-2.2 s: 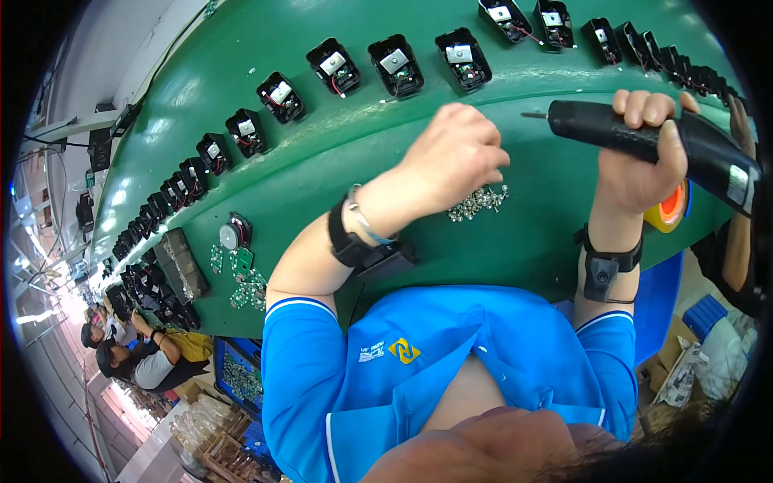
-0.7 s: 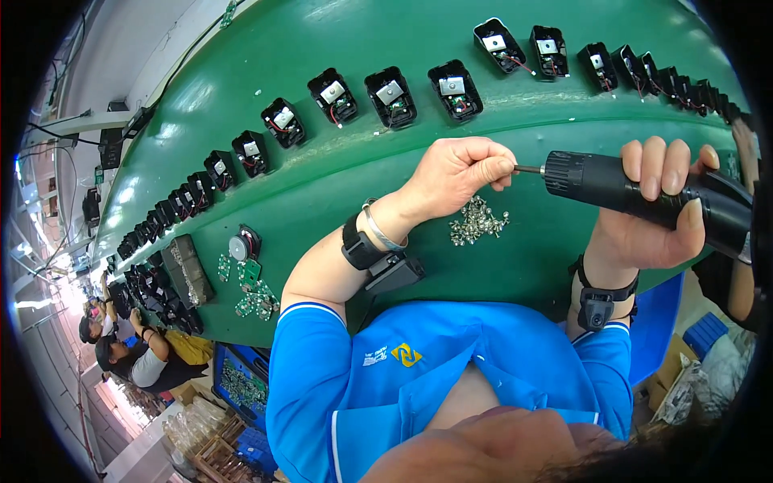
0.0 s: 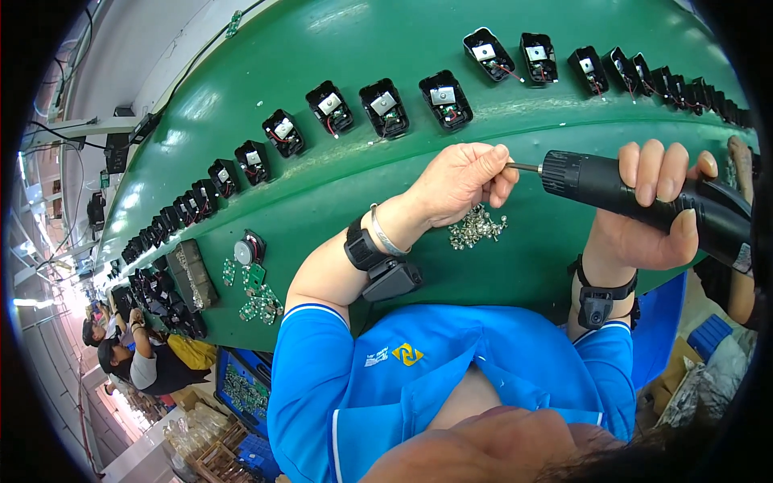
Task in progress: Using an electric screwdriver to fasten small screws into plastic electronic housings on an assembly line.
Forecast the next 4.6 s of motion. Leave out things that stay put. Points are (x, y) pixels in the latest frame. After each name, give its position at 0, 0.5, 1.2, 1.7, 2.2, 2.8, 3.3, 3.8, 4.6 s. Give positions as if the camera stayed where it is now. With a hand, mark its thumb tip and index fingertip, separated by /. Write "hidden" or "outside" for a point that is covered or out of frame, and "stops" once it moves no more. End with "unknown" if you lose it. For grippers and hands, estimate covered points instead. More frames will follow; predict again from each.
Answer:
black electric screwdriver: (652, 197) (671, 188) (668, 172) (640, 126) (605, 102) (632, 133) (637, 141) (599, 118) (569, 99)
black plastic housing with metal bracket: (489, 54) (489, 54) (480, 62) (488, 105) (479, 103) hidden hidden (456, 111) (456, 109)
left hand: (500, 149)/(513, 181) (495, 114)/(476, 77) (484, 88)/(469, 43) (489, 135)/(480, 78) (487, 137)/(476, 76) (491, 127)/(491, 102) (495, 142)/(494, 124) (465, 143)/(454, 85) (464, 137)/(458, 85)
right hand: (690, 228)/(712, 156) (714, 222)/(729, 170) (701, 191)/(715, 142) (644, 112)/(659, 77) (588, 85)/(609, 49) (680, 150)/(687, 94) (696, 166)/(695, 107) (612, 115)/(624, 70) (557, 85)/(575, 45)

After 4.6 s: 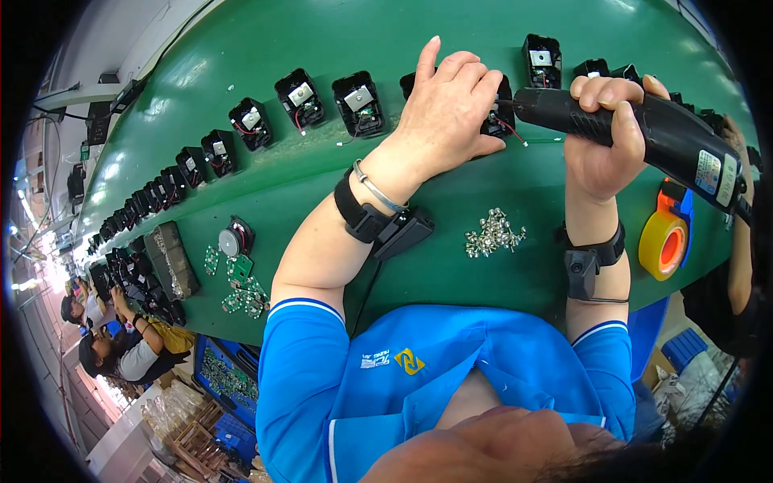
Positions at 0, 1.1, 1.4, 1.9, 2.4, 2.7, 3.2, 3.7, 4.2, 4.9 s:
black electric screwdriver: (634, 127) (676, 184) (693, 206) (697, 206) (691, 221) (686, 215) (686, 227) (689, 178) (664, 119) (699, 158)
black plastic housing with metal bracket: (498, 106) (437, 71) (419, 63) stops
black plastic housing with metal bracket: (542, 62) (542, 62) (542, 62) (542, 62) (542, 62) (542, 62) (542, 62) (542, 62) (510, 79) (498, 82)
left hand: (494, 136)/(500, 80) (501, 127)/(502, 88) (532, 241)/(529, 231) (534, 219)/(531, 213) (541, 173)/(547, 156) (541, 174)/(548, 114) (541, 177)/(575, 140) (524, 143)/(538, 65) (505, 102)/(509, 47) (504, 114)/(500, 38)
right hand: (624, 109)/(650, 76) (697, 179)/(712, 151) (713, 207)/(726, 176) (715, 213)/(727, 177) (725, 244)/(736, 196) (718, 233)/(730, 183) (705, 244)/(731, 189) (716, 189)/(724, 140) (680, 108)/(693, 85) (732, 170)/(739, 147)

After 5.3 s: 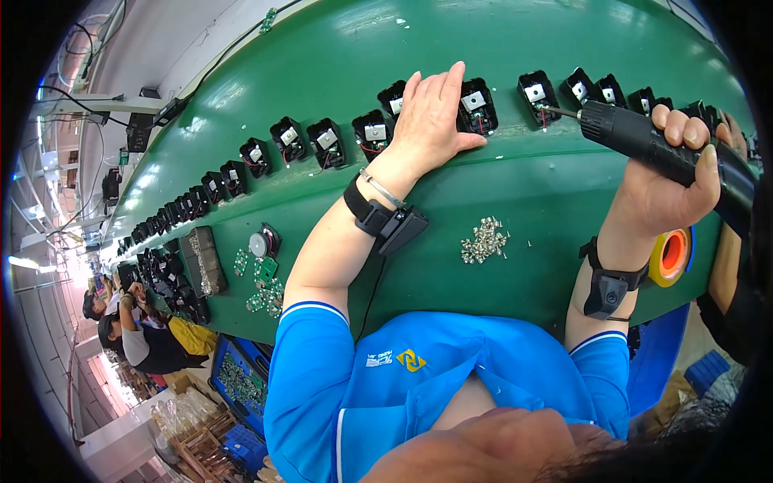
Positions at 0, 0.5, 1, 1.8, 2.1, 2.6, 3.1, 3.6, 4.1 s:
black electric screwdriver: (670, 151) (649, 141) (577, 103) (561, 99) (552, 98) (539, 102) (646, 195) (679, 202) (663, 195)
black plastic housing with metal bracket: (476, 106) (472, 110) (468, 116) (464, 118) (461, 118) (458, 121) (418, 108) stops
left hand: (481, 138)/(461, 67) (479, 139)/(460, 70) (476, 149)/(458, 76) (469, 147)/(460, 81) (463, 148)/(456, 81) (458, 147)/(447, 83) (479, 183)/(482, 149) (526, 236)/(529, 233) (517, 166)/(525, 165)
right hand: (711, 159)/(716, 128) (673, 138)/(684, 104) (569, 86)/(588, 52) (545, 81)/(561, 46) (530, 85)/(545, 51) (488, 92)/(504, 53) (665, 174)/(672, 145) (706, 197)/(714, 165) (710, 209)/(713, 157)

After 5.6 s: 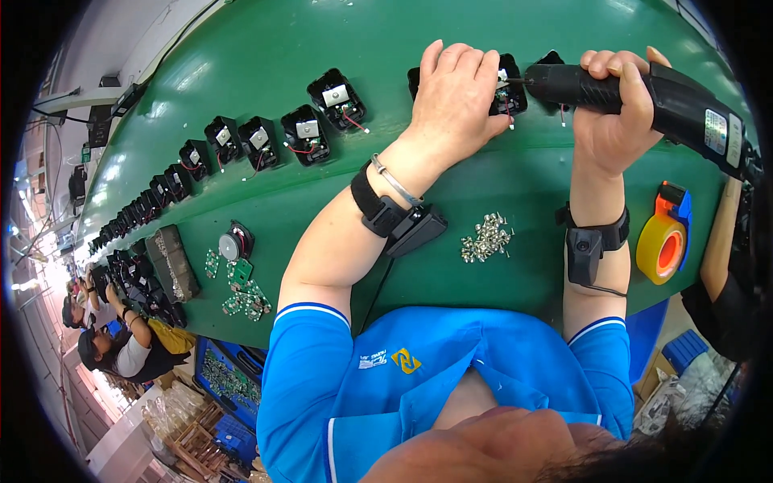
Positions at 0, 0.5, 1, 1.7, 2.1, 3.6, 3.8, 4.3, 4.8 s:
black electric screwdriver: (640, 99) (625, 94) (603, 88) (685, 200) (674, 201) (686, 222) (686, 221) (690, 223) (697, 211)
left hand: (501, 116)/(498, 56) (492, 118)/(490, 60) (483, 114)/(476, 67) (516, 264)/(523, 250) (526, 248)/(524, 243) (542, 172)/(547, 183) (543, 168)/(546, 183) (548, 167)/(554, 178) (562, 170)/(558, 135)
right hand: (629, 73)/(649, 50) (609, 70)/(631, 45) (548, 67)/(578, 35) (693, 194)/(711, 165) (690, 200)/(703, 167) (714, 245)/(727, 194) (716, 246)/(729, 191) (719, 249)/(733, 194) (730, 233)/(739, 187)

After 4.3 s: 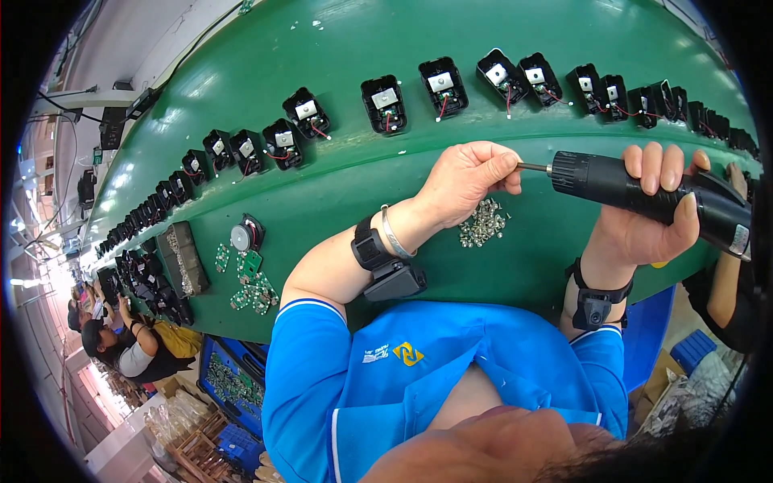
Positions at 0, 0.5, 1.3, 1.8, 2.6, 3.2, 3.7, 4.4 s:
black electric screwdriver: (655, 191) (664, 178) (629, 82) (620, 82) (602, 69) (684, 173) (679, 172) (681, 181)
left hand: (509, 155)/(518, 167) (521, 156)/(516, 124) (507, 108)/(494, 34) (506, 107)/(496, 35) (499, 106)/(487, 35) (538, 217)/(540, 193) (540, 211)/(544, 205) (544, 139)/(552, 150)
right hand: (692, 213)/(701, 153) (705, 196)/(710, 146) (616, 61)/(634, 41) (602, 61)/(621, 35) (551, 55)/(571, 27) (700, 167)/(710, 131) (693, 172)/(702, 136) (722, 205)/(728, 150)

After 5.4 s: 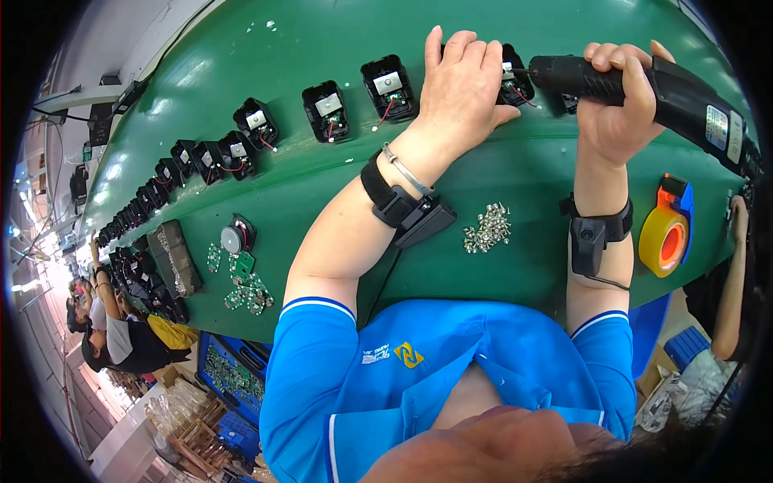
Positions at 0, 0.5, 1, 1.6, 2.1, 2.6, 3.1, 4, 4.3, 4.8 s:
black electric screwdriver: (646, 89) (632, 85) (614, 76) (609, 56) (698, 168) (709, 194) (707, 198) (714, 219) (713, 219) (718, 207)
left hand: (510, 108)/(499, 47) (505, 106)/(498, 49) (499, 103)/(493, 56) (497, 105)/(490, 57) (528, 251)/(533, 240) (562, 159)/(566, 152) (564, 122)/(575, 139) (575, 135)/(585, 144) (583, 142)/(592, 155) (589, 129)/(586, 110)
right hand: (631, 65)/(652, 43) (611, 61)/(635, 40) (560, 51)/(587, 22) (567, 41)/(594, 13) (713, 161)/(720, 127) unknown

